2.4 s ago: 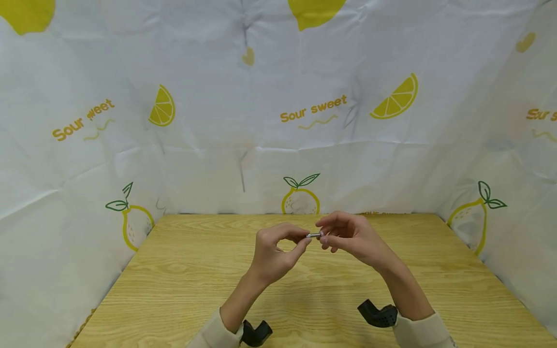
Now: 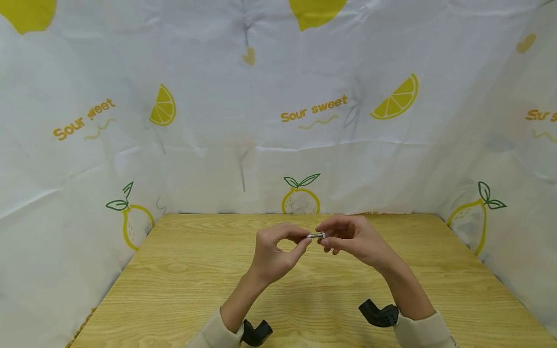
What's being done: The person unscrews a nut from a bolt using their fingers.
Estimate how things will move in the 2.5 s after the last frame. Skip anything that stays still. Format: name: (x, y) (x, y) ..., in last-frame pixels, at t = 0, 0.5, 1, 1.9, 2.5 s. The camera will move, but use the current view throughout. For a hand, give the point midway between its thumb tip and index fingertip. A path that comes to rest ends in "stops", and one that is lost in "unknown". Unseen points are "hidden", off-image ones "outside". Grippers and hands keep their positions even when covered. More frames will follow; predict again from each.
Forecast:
silver metal bolt: (314, 235) (312, 233) (310, 232) (284, 248) (281, 248)
small silver nut: (324, 235) (324, 235) (327, 231) (328, 224) (313, 234)
right hand: (328, 237) (329, 238) (333, 233) (333, 227) (319, 238)

